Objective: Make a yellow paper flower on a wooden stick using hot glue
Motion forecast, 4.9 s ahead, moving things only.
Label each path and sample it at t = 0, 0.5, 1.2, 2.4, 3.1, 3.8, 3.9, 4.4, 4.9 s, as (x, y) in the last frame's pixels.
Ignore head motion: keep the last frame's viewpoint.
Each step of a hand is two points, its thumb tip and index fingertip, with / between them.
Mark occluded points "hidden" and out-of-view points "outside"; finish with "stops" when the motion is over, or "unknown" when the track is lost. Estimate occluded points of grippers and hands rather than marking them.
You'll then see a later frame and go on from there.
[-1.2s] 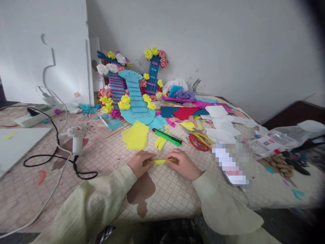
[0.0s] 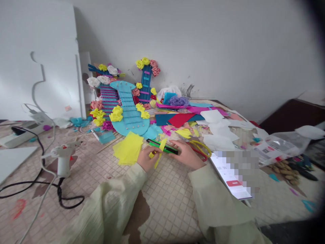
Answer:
narrow folded yellow paper strip: (160, 152) (164, 154) (163, 155) (156, 161) stops
green and black utility knife: (163, 147) (163, 147) (164, 142) (161, 147) (157, 144) stops
yellow crepe paper sheet: (128, 148) (128, 148) (128, 148) (128, 143) (125, 144) (151, 159) (149, 159) (151, 152) (155, 155)
left hand: (158, 153)/(162, 153) (161, 156)/(166, 153) (161, 158)/(167, 155) (143, 146)/(145, 142) (112, 141)/(114, 140) (141, 155)/(139, 160) (141, 154)/(139, 159) (139, 145)/(146, 149) (152, 159)/(153, 157)
right hand: (171, 154)/(169, 142) (173, 153)/(170, 143) (174, 143)/(172, 131) (173, 148)/(171, 141) (174, 145)/(172, 142) (165, 157)/(158, 148) (164, 157)/(159, 154) (166, 152)/(165, 152) (167, 150)/(168, 143)

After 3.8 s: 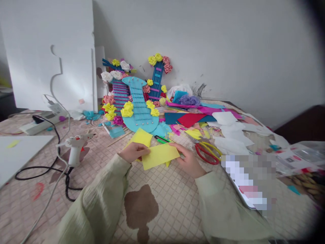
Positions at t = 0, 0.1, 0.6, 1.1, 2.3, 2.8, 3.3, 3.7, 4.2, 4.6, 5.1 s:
yellow crepe paper sheet: (160, 156) (158, 156) (161, 148) (164, 152) (168, 154) (169, 154) (170, 155) (170, 159) (173, 161) (173, 165) (173, 167)
left hand: (151, 152)/(148, 156) (152, 150)/(149, 155) (150, 141)/(157, 146) (162, 156)/(163, 154) (163, 156)/(163, 157) (164, 156)/(164, 160) (164, 160)/(164, 160) (166, 165)/(164, 166) (170, 169)/(169, 160) (170, 177)/(177, 157) (171, 178)/(175, 155)
right hand: (175, 155)/(169, 145) (175, 155)/(170, 152) (178, 150)/(176, 151) (178, 149)/(179, 141) (181, 146)/(181, 141) (181, 146)/(182, 141) (182, 146)/(182, 141) (181, 146)/(181, 141) (182, 146)/(182, 140) (179, 149)/(179, 143) (179, 149)/(179, 143)

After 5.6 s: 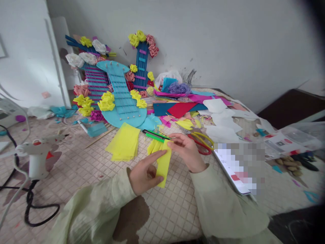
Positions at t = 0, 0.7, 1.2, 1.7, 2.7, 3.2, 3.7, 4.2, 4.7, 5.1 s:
yellow crepe paper sheet: (164, 164) (164, 163) (160, 167) (160, 166) (155, 174) (159, 175) (155, 173) (155, 172) (158, 165) (155, 158)
left hand: (161, 178)/(165, 152) (163, 178)/(167, 153) (162, 167)/(166, 157) (162, 167)/(166, 156) (158, 154)/(156, 156) (158, 155)/(156, 157) (157, 155)/(155, 156) (153, 153)/(152, 154) (160, 160)/(157, 161) (157, 156)/(155, 159)
right hand: (169, 143)/(169, 137) (170, 143)/(170, 137) (166, 147)/(166, 139) (167, 146)/(166, 138) (160, 153)/(159, 145) (161, 152)/(162, 145) (161, 150)/(160, 146) (157, 156)/(156, 157) (161, 151)/(159, 153) (160, 151)/(157, 152)

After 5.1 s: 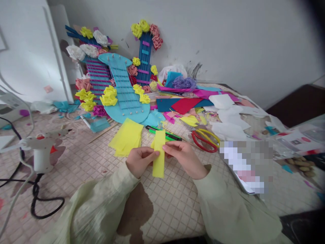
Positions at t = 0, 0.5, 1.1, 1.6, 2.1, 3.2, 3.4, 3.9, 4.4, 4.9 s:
yellow crepe paper sheet: (159, 155) (160, 155) (162, 152) (162, 151) (160, 149) (157, 145) (157, 146) (148, 156) (143, 159) (141, 160)
left hand: (161, 153)/(159, 155) (161, 153)/(160, 155) (163, 156)/(162, 158) (163, 155)/(162, 157) (161, 154)/(160, 156) (157, 150)/(157, 154) (158, 151)/(157, 152) (151, 142)/(152, 145) (142, 138)/(140, 142) (138, 136)/(138, 137)
right hand: (164, 147)/(162, 148) (165, 147)/(162, 149) (166, 145)/(164, 146) (167, 144)/(163, 145) (164, 147)/(161, 151) (160, 155)/(158, 158) (159, 157)/(160, 161) (153, 168)/(154, 174) (151, 173)/(151, 178) (151, 177)/(153, 182)

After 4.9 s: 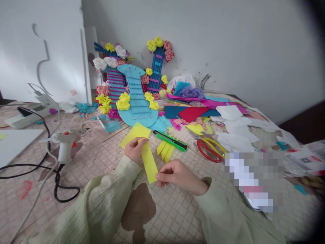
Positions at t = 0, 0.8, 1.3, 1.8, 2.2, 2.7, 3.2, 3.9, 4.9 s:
yellow crepe paper sheet: (148, 161) (150, 158) (155, 166) (155, 178) (157, 181) (161, 182) (161, 156) (158, 165) (158, 169)
left hand: (147, 139)/(147, 141) (140, 134)/(139, 136) (153, 155)/(149, 157) (157, 171)/(153, 172) (158, 174)/(155, 175) (157, 170)/(152, 172) (162, 141)/(162, 145) (160, 147)/(161, 155) (165, 154)/(164, 157)
right hand: (157, 177)/(158, 184) (162, 175)/(164, 180) (166, 174)/(160, 166) (162, 170)/(162, 157) (162, 164)/(157, 160) (164, 161)/(162, 165) (167, 139)/(166, 141) (168, 149)/(164, 148) (165, 148)/(163, 150)

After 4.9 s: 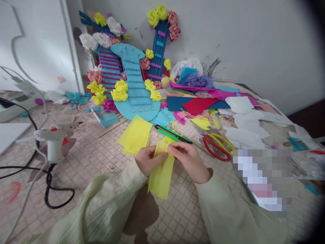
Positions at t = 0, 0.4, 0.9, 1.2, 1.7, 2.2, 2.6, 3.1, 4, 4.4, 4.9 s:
yellow crepe paper sheet: (161, 171) (161, 173) (161, 173) (160, 173) (160, 172) (159, 171) (160, 171) (164, 171) (167, 172) (170, 174) (166, 177)
left hand: (170, 154)/(168, 157) (170, 155)/(168, 159) (169, 155)/(166, 161) (169, 155)/(164, 162) (168, 153)/(162, 161) (167, 152)/(162, 159) (167, 154)/(165, 159) (166, 150)/(165, 155) (163, 149)/(160, 148) (166, 155)/(169, 154) (167, 154)/(164, 147)

